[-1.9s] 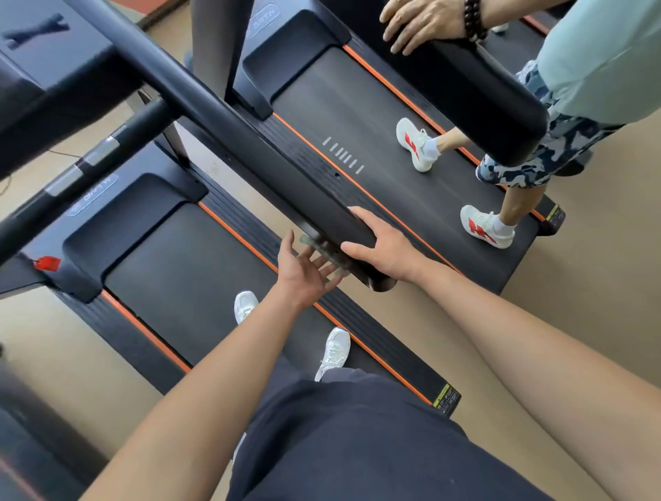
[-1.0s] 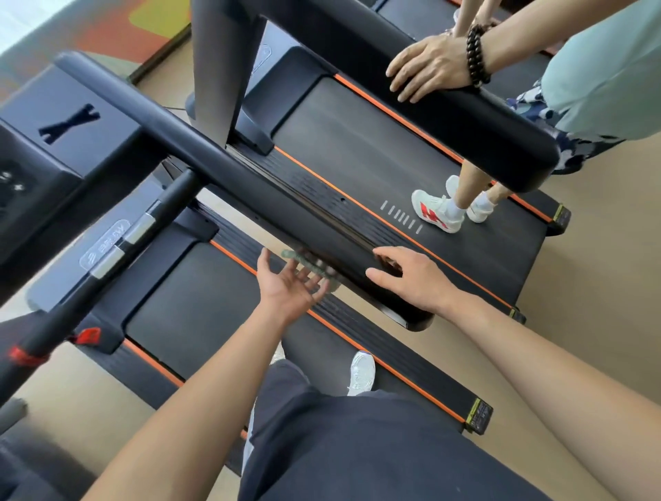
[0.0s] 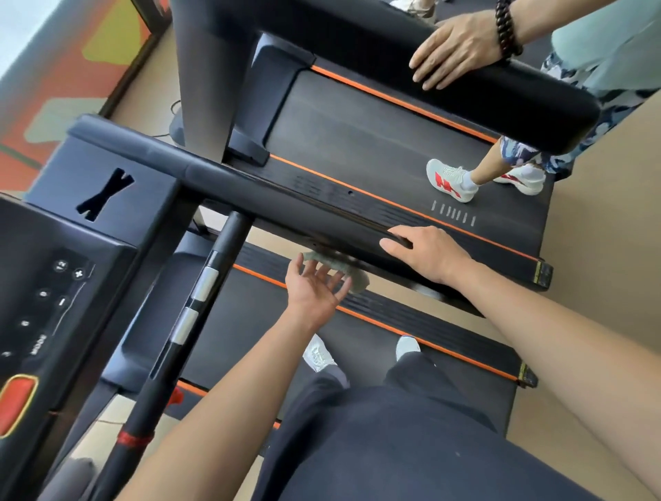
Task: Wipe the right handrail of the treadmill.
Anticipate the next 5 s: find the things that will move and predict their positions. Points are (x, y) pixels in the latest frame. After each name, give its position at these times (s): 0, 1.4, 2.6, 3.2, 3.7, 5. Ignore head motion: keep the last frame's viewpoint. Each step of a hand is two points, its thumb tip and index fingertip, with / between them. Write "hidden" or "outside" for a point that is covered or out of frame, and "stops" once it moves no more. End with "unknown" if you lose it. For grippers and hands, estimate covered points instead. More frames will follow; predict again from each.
small green cloth: (339, 269) (309, 205) (239, 193) (278, 196) (179, 158) (139, 188)
left hand: (305, 255)/(324, 257) (312, 211)/(307, 190) (233, 220)/(232, 214) (269, 223)/(266, 214) (172, 183)/(170, 181) (136, 225)/(139, 222)
right hand: (384, 240)/(388, 237) (380, 224)/(381, 204) (253, 210)/(239, 192) (292, 213)/(284, 194) (195, 173)/(183, 161) (178, 209)/(173, 213)

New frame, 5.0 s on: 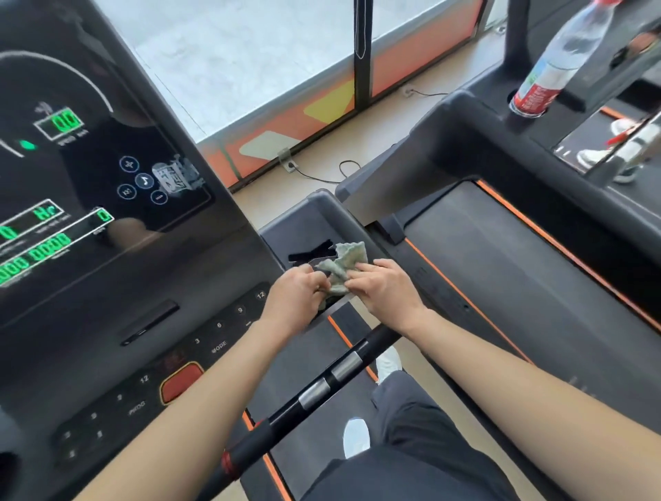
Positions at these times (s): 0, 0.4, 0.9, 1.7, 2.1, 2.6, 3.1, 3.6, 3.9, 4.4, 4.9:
small green cloth: (341, 264) (390, 262) (436, 298) (545, 417) outside outside outside (545, 430) (487, 367) (437, 320) (501, 389)
left hand: (324, 292)/(327, 289) (368, 267)/(369, 263) (428, 281)/(417, 285) (526, 403)/(523, 396) (611, 493)/(608, 480) outside outside (525, 415)/(528, 403) (462, 356)/(464, 349) (402, 315)/(407, 312) (455, 380)/(457, 377)
right hand: (358, 291)/(353, 294) (402, 275)/(400, 272) (455, 315)/(450, 322) (571, 448)/(558, 432) outside outside outside (562, 455)/(569, 462) (499, 388)/(505, 385) (452, 352)/(450, 339) (515, 433)/(515, 425)

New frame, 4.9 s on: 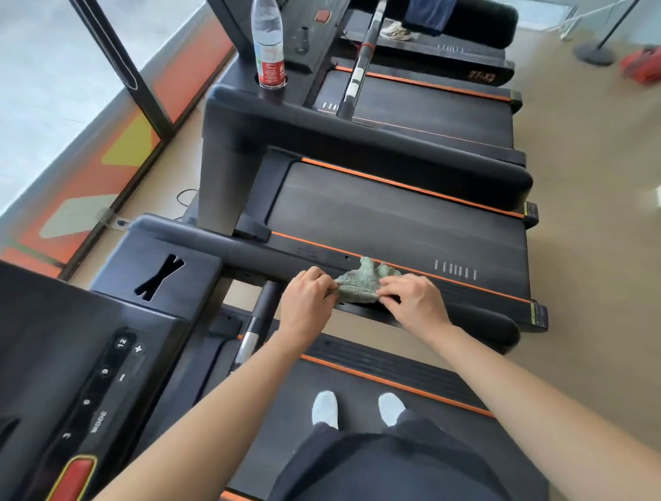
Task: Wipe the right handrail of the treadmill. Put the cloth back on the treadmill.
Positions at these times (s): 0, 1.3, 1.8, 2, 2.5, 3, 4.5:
small green cloth: (360, 283) (252, 262) (270, 260) (282, 269) (378, 293) (458, 318) outside
left hand: (331, 299)/(330, 295) (242, 284)/(240, 283) (276, 284)/(269, 288) (280, 297)/(274, 299) (381, 317)/(379, 320) (465, 341)/(459, 346) outside
right hand: (384, 306)/(380, 300) (268, 268)/(245, 257) (285, 270)/(271, 267) (301, 273)/(299, 275) (399, 294)/(389, 288) (480, 318)/(473, 312) outside

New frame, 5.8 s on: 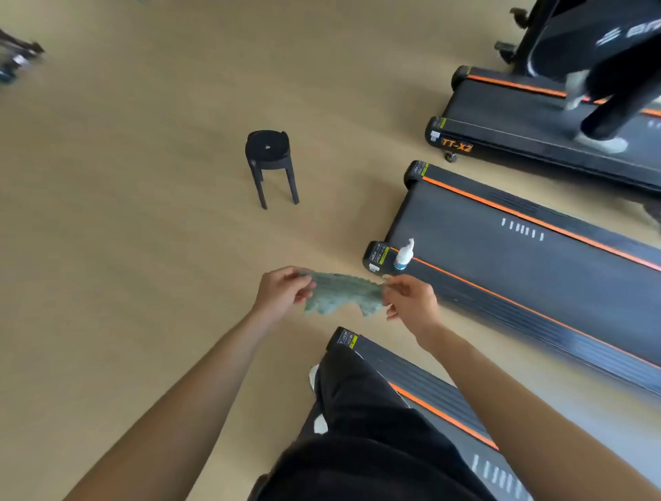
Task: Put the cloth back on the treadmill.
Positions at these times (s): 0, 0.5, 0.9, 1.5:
small green cloth: (344, 292) (319, 236) (348, 204) (424, 205)
left hand: (306, 280)/(312, 279) (307, 215)/(309, 216) (339, 188)/(338, 192) (422, 188)/(425, 188)
right hand: (388, 294)/(384, 292) (344, 237)/(342, 234) (364, 219)/(362, 218) (429, 226)/(434, 221)

